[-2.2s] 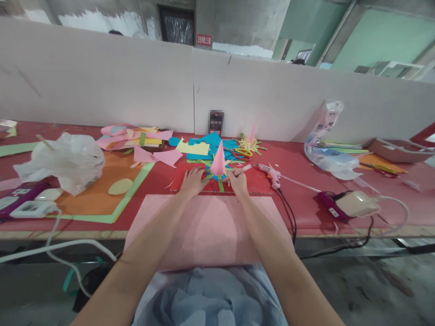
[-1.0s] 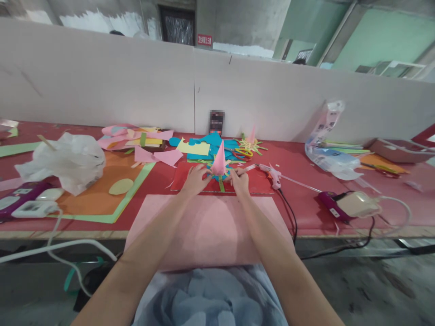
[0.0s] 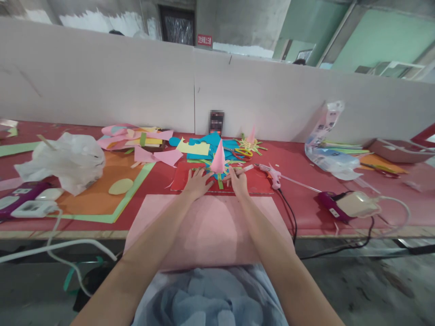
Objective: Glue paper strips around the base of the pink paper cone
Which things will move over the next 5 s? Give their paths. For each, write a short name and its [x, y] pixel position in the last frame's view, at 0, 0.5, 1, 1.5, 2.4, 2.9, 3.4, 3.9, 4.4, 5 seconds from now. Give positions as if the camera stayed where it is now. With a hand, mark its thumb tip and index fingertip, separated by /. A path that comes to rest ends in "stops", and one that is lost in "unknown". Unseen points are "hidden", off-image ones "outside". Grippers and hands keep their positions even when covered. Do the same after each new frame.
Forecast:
left hand: [213, 181]/[214, 173] [211, 182]/[219, 180] [210, 182]/[219, 179] [210, 182]/[219, 179] [208, 182]/[219, 183] stops
right hand: [229, 166]/[229, 177] [227, 169]/[229, 179] [227, 172]/[229, 180] [230, 171]/[230, 179] [228, 172]/[231, 182] [228, 174]/[231, 182] [229, 174]/[232, 182] [226, 173]/[231, 182] [225, 176]/[230, 184] [229, 176]/[232, 183]

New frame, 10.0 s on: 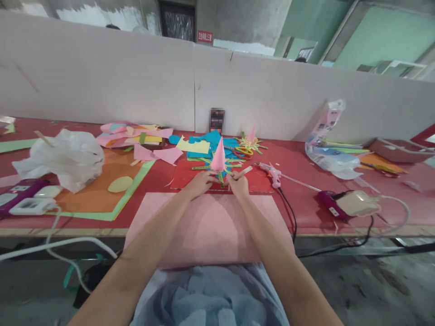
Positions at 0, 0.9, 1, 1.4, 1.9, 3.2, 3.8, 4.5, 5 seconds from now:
white and pink pen: [243, 172] [250, 173] [251, 176] [238, 181] [236, 183] [238, 185] [244, 180] [239, 182] [236, 182]
left hand: [209, 182]/[220, 183] [209, 183]/[220, 183] [209, 181]/[220, 182] [205, 177]/[215, 173] [206, 178]/[214, 172] [211, 172]/[216, 169] [209, 172]/[215, 171] [204, 171]/[213, 169] [205, 171]/[213, 168]
right hand: [228, 175]/[232, 181] [233, 170]/[235, 178] [246, 166]/[242, 167] [235, 175]/[235, 170] [232, 174]/[231, 172] [229, 175]/[226, 172] [238, 169]/[240, 166] [233, 168]/[231, 165] unknown

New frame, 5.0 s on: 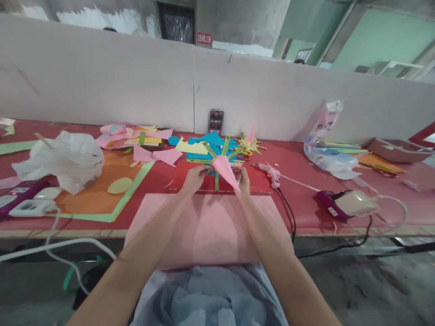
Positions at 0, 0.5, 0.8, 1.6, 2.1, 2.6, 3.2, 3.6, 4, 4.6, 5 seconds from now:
white and pink pen: [235, 183] [233, 182] [234, 181] [247, 180] [245, 172] [242, 173] stops
left hand: [204, 172]/[213, 168] [208, 175]/[213, 169] [208, 176]/[212, 172] [211, 179]/[217, 176] [211, 179]/[218, 177] stops

